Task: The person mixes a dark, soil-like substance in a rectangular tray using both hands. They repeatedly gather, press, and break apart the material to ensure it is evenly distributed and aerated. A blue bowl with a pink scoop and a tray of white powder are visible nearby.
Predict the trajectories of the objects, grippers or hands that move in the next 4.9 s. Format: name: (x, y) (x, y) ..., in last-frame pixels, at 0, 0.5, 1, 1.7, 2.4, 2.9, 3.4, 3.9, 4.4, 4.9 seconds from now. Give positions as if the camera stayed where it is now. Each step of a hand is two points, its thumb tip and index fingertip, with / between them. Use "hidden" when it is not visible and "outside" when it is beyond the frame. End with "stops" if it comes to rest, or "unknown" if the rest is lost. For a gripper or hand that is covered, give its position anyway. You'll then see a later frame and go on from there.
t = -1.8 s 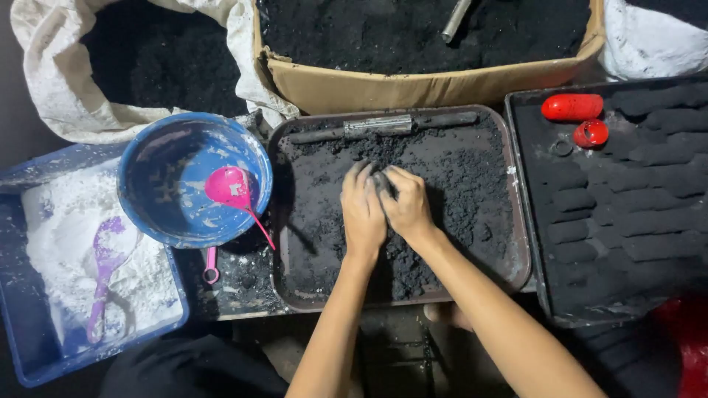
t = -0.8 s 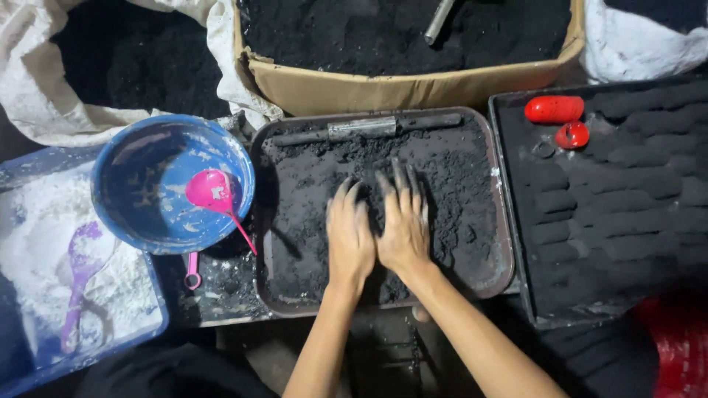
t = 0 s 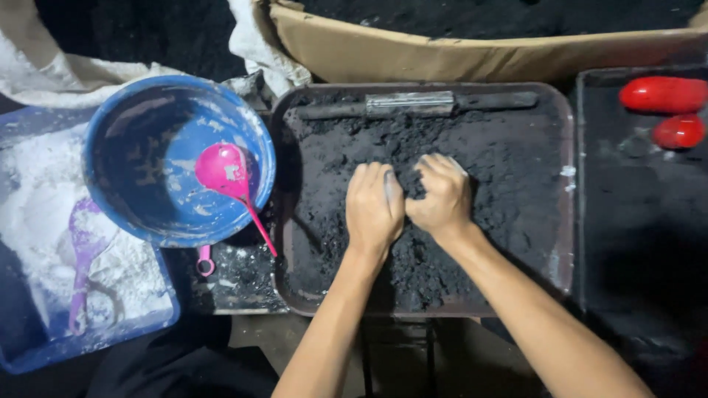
dark soil-like mixture: (412, 208) (420, 208) (436, 235) (427, 217) (426, 216) (426, 219) (429, 237) (428, 230) (427, 211) (428, 211)
left hand: (393, 173)/(393, 184) (392, 162)/(398, 177) (410, 248)/(400, 203) (421, 221)/(411, 181) (419, 199)/(409, 203) (418, 189)/(409, 191) (402, 297)/(371, 225) (405, 222)/(372, 172) (405, 179)/(406, 172) (403, 154)/(407, 189)
right hand: (396, 182)/(415, 181) (406, 168)/(421, 177) (448, 256)/(450, 220) (420, 212)/(423, 196) (419, 193)/(434, 201) (438, 184)/(443, 188) (425, 236)/(457, 180) (446, 234)/(476, 179) (414, 186)/(423, 170) (419, 168)/(433, 170)

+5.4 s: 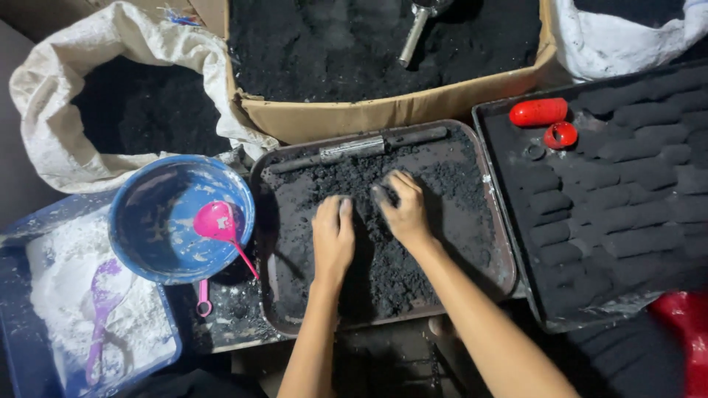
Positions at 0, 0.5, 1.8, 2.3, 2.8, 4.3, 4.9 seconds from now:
left hand: (345, 200)/(349, 199) (352, 248)/(315, 227) (374, 221)/(346, 189) (407, 231)/(395, 179) (402, 196)/(388, 182) (418, 261)/(383, 202) (410, 252)/(384, 197)
right hand: (376, 187)/(382, 189) (414, 231)/(421, 206) (421, 216)/(424, 213) (416, 216)/(425, 200) (418, 213)/(426, 194) (420, 213)/(425, 200) (419, 213)/(425, 200)

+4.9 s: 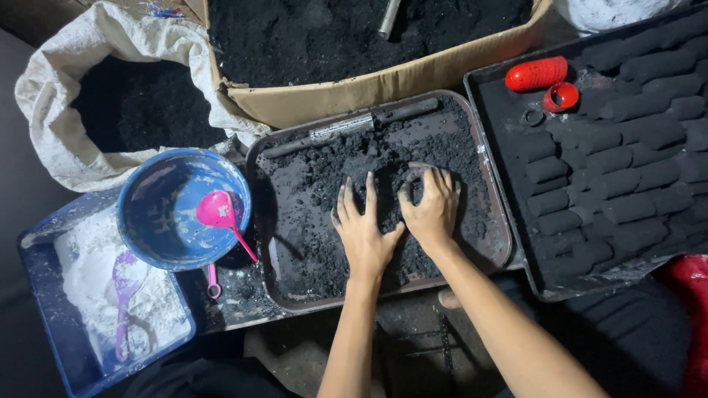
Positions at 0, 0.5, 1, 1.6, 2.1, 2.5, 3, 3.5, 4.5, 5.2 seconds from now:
left hand: (401, 227)/(370, 174) (373, 221)/(360, 165) (365, 188)/(351, 169) (365, 204)/(345, 166) (409, 200)/(359, 140) (393, 173)/(381, 142) (388, 155)/(370, 150) (380, 224)/(346, 173) (388, 219)/(372, 157) (374, 172)/(379, 153)

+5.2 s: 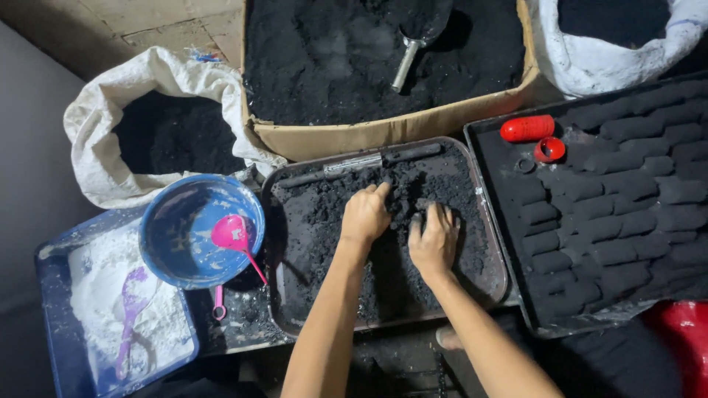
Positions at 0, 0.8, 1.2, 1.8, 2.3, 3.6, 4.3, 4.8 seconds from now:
dark soil-like mixture: (383, 237) (377, 238) (359, 241) (360, 237) (367, 240) (363, 240) (376, 234) (374, 235)
left hand: (382, 206)/(387, 190) (355, 284)/(349, 242) (330, 293)/(335, 269) (327, 307)/(333, 283) (329, 294)/(337, 273) (342, 298)/(356, 280) stops
right hand: (419, 218)/(421, 212) (412, 222)/(423, 215) (365, 231)/(399, 196) (358, 209)/(373, 179) (372, 201)/(370, 204) (395, 262)/(387, 238) (400, 210)/(403, 212) (386, 212)/(397, 196)

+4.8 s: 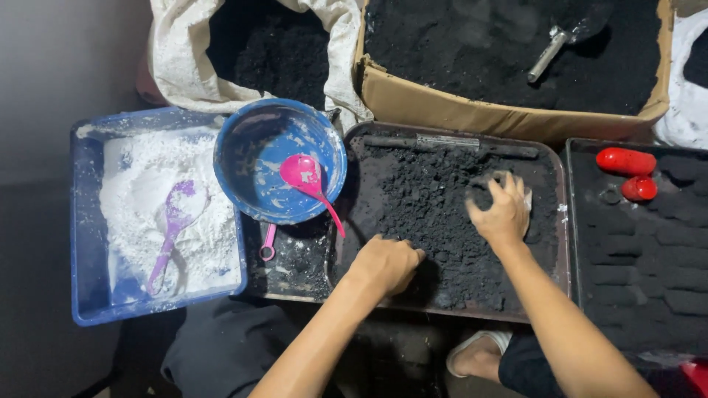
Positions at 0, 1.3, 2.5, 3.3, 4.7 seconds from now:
left hand: (407, 271)/(421, 254) (410, 259)/(412, 218) (412, 262)/(412, 213) stops
right hand: (466, 200)/(484, 187) (477, 249)/(486, 207) (472, 207)/(477, 204) (506, 198)/(518, 183) (487, 204)/(490, 209)

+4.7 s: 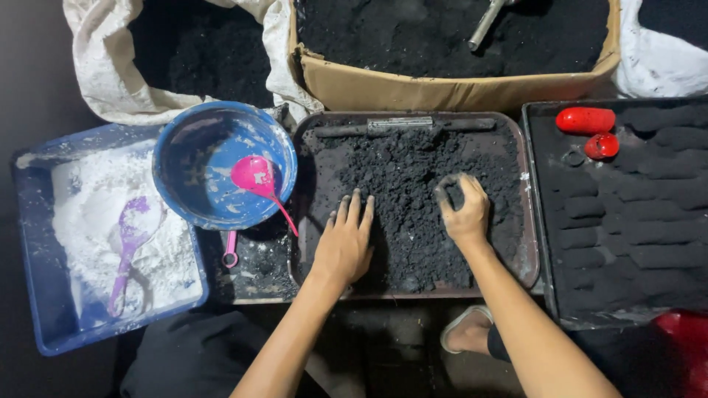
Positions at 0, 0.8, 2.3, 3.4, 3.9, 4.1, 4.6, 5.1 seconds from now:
left hand: (370, 251)/(370, 200) (386, 243)/(373, 190) (359, 232)/(370, 220) (387, 252)/(380, 240) (372, 268)/(366, 244) (371, 281)/(361, 253) (376, 267)/(359, 250) (375, 263)/(362, 248)
right hand: (441, 183)/(444, 187) (419, 199)/(429, 178) (423, 182)/(433, 176) (480, 255)/(483, 238) (425, 297)/(424, 299) (429, 286)/(411, 288) (425, 197)/(417, 185) (422, 171)/(421, 159)

